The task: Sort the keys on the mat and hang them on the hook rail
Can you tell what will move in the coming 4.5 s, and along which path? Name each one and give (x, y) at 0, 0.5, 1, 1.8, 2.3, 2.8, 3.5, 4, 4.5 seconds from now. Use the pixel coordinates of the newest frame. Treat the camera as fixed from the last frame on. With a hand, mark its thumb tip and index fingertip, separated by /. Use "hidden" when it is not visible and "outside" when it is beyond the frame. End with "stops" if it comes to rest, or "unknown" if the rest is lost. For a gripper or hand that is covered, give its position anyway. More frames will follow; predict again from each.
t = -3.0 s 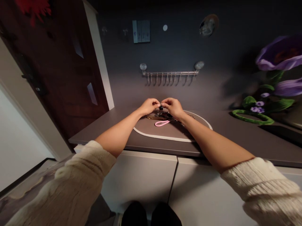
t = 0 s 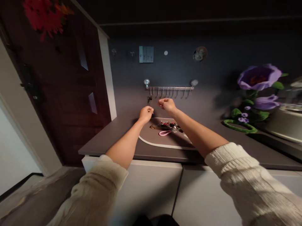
small silver key on a ring: hidden hidden hidden (160, 122) (160, 117) (160, 116) (161, 114) (159, 107) (154, 99)
left hand: (153, 109)/(154, 111) (160, 121)/(160, 121) (159, 121)/(158, 123) (159, 118)/(159, 120) (159, 114)/(159, 116) (158, 112)/(160, 113) (159, 112)/(160, 113) (150, 111)/(152, 113) (149, 112)/(150, 114)
right hand: (159, 101)/(158, 102) (165, 120)/(164, 120) (164, 121)/(162, 120) (164, 121)/(162, 120) (163, 118)/(161, 117) (162, 115)/(161, 115) (163, 112)/(161, 112) (161, 103)/(161, 104) (157, 93)/(156, 93)

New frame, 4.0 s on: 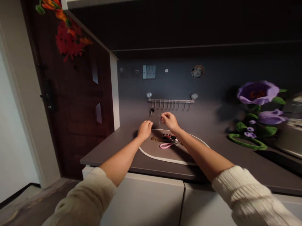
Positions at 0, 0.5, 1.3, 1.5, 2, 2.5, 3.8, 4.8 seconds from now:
small silver key on a ring: (160, 119) (155, 111) (155, 112) stops
key bunch with brown fob: (156, 139) (156, 139) (156, 139) (156, 139) (156, 139) hidden (160, 130) (159, 131)
left hand: (151, 123)/(153, 125) (150, 123)/(151, 125) (149, 122)/(150, 125) (149, 122)/(150, 125) (152, 124)/(153, 124) (166, 138)/(168, 138) unknown
right hand: (162, 115)/(162, 116) (158, 105)/(157, 106) (158, 108)/(156, 109) (157, 109)/(156, 109) (160, 109)/(158, 110) (169, 124)/(167, 124) (169, 129)/(166, 128) (164, 128)/(164, 129)

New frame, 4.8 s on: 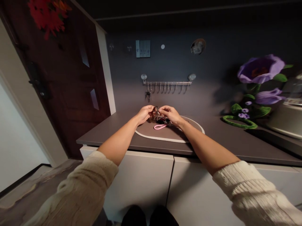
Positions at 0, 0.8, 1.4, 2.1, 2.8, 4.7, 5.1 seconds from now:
key bunch with brown fob: (155, 114) (158, 113) (155, 112) (155, 111) (155, 112) hidden (157, 100)
left hand: (155, 109)/(155, 109) (158, 109)/(157, 111) (152, 107)/(154, 109) (152, 106)/(155, 107) (154, 106)/(156, 107) (151, 109)/(152, 111) (157, 114)/(158, 115)

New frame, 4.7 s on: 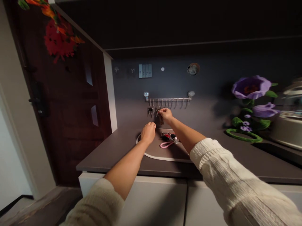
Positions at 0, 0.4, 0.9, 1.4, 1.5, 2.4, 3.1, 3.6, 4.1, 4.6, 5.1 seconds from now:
keys with pink loop strap: (167, 144) (167, 144) (168, 144) (167, 141) (166, 138) (162, 130) (163, 128) (163, 127) (165, 128) stops
left hand: (154, 126)/(156, 128) (161, 130)/(162, 132) (172, 142)/(169, 144) (166, 138)/(166, 141) (164, 135)/(165, 138) (160, 125)/(162, 126) (158, 125)/(161, 125) (159, 124)/(159, 125) (160, 127)/(162, 127) (163, 130)/(163, 131) (159, 127)/(160, 128)

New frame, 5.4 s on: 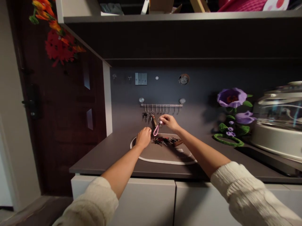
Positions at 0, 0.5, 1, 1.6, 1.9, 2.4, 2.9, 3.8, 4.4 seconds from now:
keys with pink loop strap: (157, 129) (156, 117) (154, 118) stops
left hand: (150, 130)/(151, 132) (149, 130)/(151, 132) (149, 130)/(150, 132) (149, 130)/(150, 132) (149, 130)/(150, 132) (150, 130)/(150, 133) (152, 134)/(154, 135) (154, 139)/(156, 141) (153, 136)/(155, 137)
right hand: (159, 118)/(160, 119) (158, 109)/(158, 109) (158, 110)/(157, 109) (160, 113)/(159, 112) (161, 113)/(159, 112) (160, 110)/(159, 109) (163, 119)/(162, 119) (161, 135)/(160, 135) (161, 135)/(160, 135)

